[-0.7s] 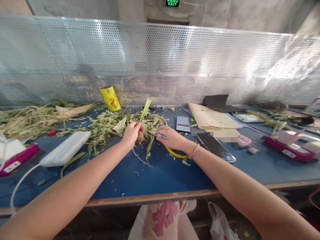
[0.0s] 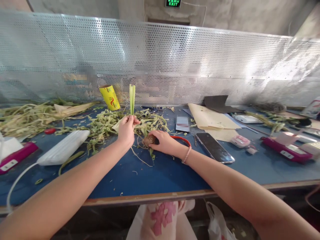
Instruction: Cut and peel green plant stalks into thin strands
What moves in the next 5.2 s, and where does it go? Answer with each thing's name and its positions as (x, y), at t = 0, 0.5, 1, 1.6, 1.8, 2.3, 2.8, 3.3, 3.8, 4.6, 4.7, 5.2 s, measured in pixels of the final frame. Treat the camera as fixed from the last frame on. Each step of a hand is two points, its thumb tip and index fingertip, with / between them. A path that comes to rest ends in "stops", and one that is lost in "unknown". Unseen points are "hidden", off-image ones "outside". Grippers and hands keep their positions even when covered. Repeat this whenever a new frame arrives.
bundle of green stalk strips: (132, 104) (135, 107) (142, 109) (153, 113) (162, 115) (148, 105) (143, 107) (143, 106) (161, 109) (156, 129) (157, 129) (175, 131)
ball of brown twine: (149, 141) (202, 98) hidden hidden hidden (170, 130) (170, 130) (170, 130) hidden hidden hidden hidden
left hand: (133, 116)/(135, 118) (134, 118)/(136, 121) (140, 120)/(141, 122) (147, 124)/(149, 126) (153, 126)/(154, 130) (146, 120)/(146, 123) (144, 120)/(144, 122) (144, 119)/(145, 123) (150, 125)/(151, 124) (156, 133)/(157, 131) (155, 134)/(157, 132) (159, 134)/(156, 134)
right hand: (150, 144)/(149, 137) (196, 100)/(198, 101) (164, 131)/(161, 124) (164, 124)/(162, 125) (164, 121)/(164, 122) (176, 117)/(177, 115) (149, 145)/(148, 138) (150, 137)/(151, 141) (160, 128)/(154, 131) (161, 128)/(160, 133) (161, 128)/(159, 131) (170, 123)/(169, 122)

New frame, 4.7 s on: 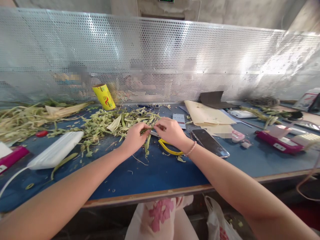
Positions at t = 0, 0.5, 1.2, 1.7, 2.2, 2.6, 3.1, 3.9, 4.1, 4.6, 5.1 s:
bundle of green stalk strips: (152, 127) (170, 129) (156, 115) stops
left hand: (151, 133)/(152, 130) (154, 133)/(151, 133) (147, 125)/(145, 128) (149, 125)/(145, 127) (152, 125)/(146, 128) (152, 126)/(148, 129) (152, 127)/(148, 130) (152, 127)/(148, 130) (151, 127)/(148, 130) (152, 128)/(149, 130) (151, 128)/(147, 125)
right hand: (157, 127)/(155, 130) (165, 121)/(164, 121) (154, 128)/(152, 127) (149, 131)/(145, 132) (152, 131)/(150, 133) (154, 130)/(153, 129) (154, 129)/(153, 131) (154, 131)/(156, 132) (151, 131)/(155, 129) (152, 127)/(155, 126) (152, 128)/(154, 126)

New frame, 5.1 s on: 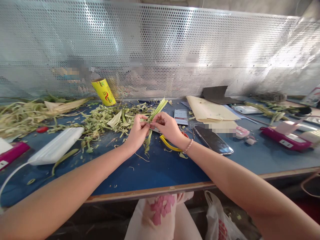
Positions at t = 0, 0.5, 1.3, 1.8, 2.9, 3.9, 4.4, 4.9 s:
bundle of green stalk strips: (157, 111) (157, 109) (153, 107) (147, 106) (155, 107) (148, 112) (152, 112) (155, 112)
left hand: (152, 124)/(147, 121) (148, 119)/(147, 123) (142, 117)/(141, 120) (137, 117)/(136, 117) (146, 118)/(144, 122) (148, 120)/(144, 123) (142, 118)/(140, 120) (145, 120)/(144, 122)
right hand: (152, 124)/(154, 122) (153, 124)/(154, 122) (152, 123)/(148, 125) (152, 125)/(146, 128) (154, 123)/(154, 125) (153, 126)/(154, 127) (150, 126)/(150, 128) (151, 131)/(153, 132)

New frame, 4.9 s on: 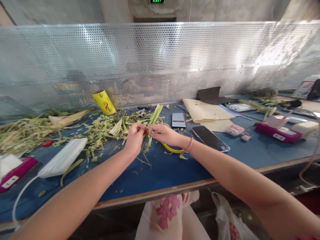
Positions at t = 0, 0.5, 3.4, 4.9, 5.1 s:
bundle of green stalk strips: (154, 118) (149, 124) hidden (150, 134) (151, 133)

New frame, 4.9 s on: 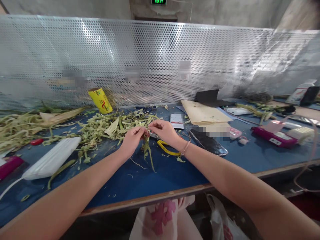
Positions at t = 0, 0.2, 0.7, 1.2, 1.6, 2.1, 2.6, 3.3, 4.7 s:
right hand: (150, 128)/(149, 128) (150, 128)/(149, 128) (151, 131)/(149, 132) (150, 131)/(150, 134) (150, 130)/(150, 134) (148, 133)/(149, 136) (149, 133)/(149, 132) (148, 131)/(146, 133) (149, 133)/(151, 136)

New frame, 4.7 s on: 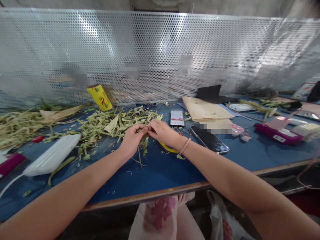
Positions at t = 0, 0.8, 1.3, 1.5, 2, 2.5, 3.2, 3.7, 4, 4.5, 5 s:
bundle of green stalk strips: (146, 131) (146, 131) (147, 127) (148, 125) (147, 131) stops
right hand: (148, 130)/(150, 133) (147, 130)/(151, 132) (149, 131)/(151, 131) (148, 130)/(151, 131) (150, 128)/(150, 130) (152, 129)/(153, 131) (150, 129)/(152, 132) (151, 130)/(153, 133) (150, 129)/(153, 132) (152, 125)/(151, 125) (150, 127)/(150, 129)

